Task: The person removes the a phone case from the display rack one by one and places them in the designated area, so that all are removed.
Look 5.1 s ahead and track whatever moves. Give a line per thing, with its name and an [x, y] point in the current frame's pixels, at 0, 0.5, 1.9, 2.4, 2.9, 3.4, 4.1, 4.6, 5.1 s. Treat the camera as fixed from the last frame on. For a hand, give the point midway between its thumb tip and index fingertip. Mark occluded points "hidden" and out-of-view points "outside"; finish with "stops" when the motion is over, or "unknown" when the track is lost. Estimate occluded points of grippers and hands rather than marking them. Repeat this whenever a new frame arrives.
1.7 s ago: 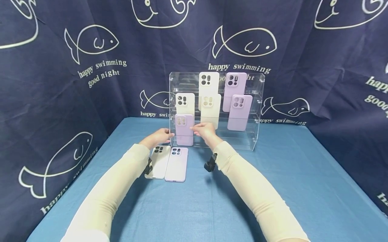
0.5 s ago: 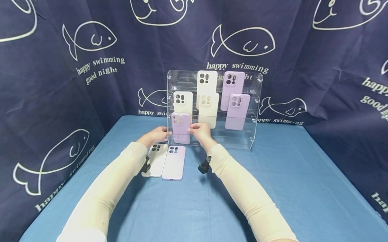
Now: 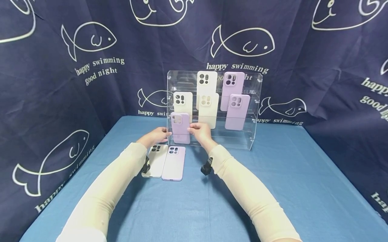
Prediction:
purple phone case: [181, 128] [183, 125] [186, 122] [188, 130] [190, 137] [192, 146] [193, 157] [193, 162] [193, 162]
right hand: [192, 128] [193, 124] [199, 120] [200, 128] [203, 135] [204, 144] [205, 155] [205, 159] [205, 160]

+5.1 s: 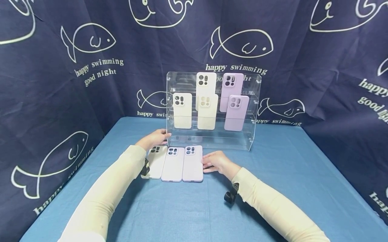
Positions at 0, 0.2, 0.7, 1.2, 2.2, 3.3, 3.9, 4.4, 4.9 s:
right hand: [205, 161] [205, 161] [203, 161] [202, 162] [201, 162] [206, 148] [212, 134] [222, 125] [232, 117]

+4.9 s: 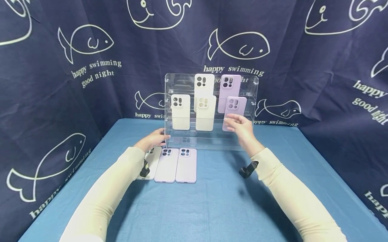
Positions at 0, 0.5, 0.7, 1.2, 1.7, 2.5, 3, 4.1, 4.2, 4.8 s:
purple phone case: [235, 113] [235, 113] [235, 113] [235, 113] [234, 114] [234, 113] hidden [235, 100] [234, 102] [229, 112]
right hand: [230, 117] [242, 111] [245, 110] stops

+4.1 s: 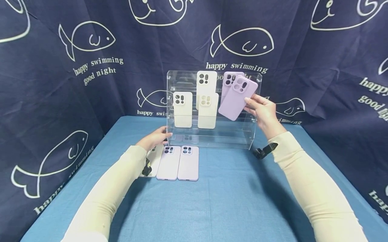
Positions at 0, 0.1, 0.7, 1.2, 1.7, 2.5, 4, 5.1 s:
purple phone case: [238, 98] [236, 100] [232, 110] [228, 119] [223, 129] [216, 150] [209, 163] [208, 163]
right hand: [250, 97] [249, 98] [245, 107] [242, 115] [237, 125] [228, 144] [220, 156] [219, 158]

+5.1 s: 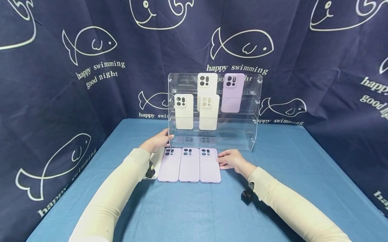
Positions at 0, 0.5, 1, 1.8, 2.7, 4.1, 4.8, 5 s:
right hand: [221, 159] [221, 160] [220, 159] [221, 159] [224, 144] [226, 113] [224, 108] [225, 108]

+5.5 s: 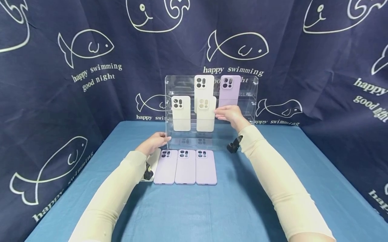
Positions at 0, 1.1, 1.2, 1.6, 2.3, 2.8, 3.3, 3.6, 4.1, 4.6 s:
white phone case: [206, 114] [205, 113] [206, 113] [208, 109] [211, 102] [214, 99] [220, 104] [221, 109] [224, 117] [226, 127]
right hand: [219, 111] [218, 114] [218, 113] [220, 110] [224, 102] [228, 99] [233, 104] [236, 109] [238, 117] [239, 127]

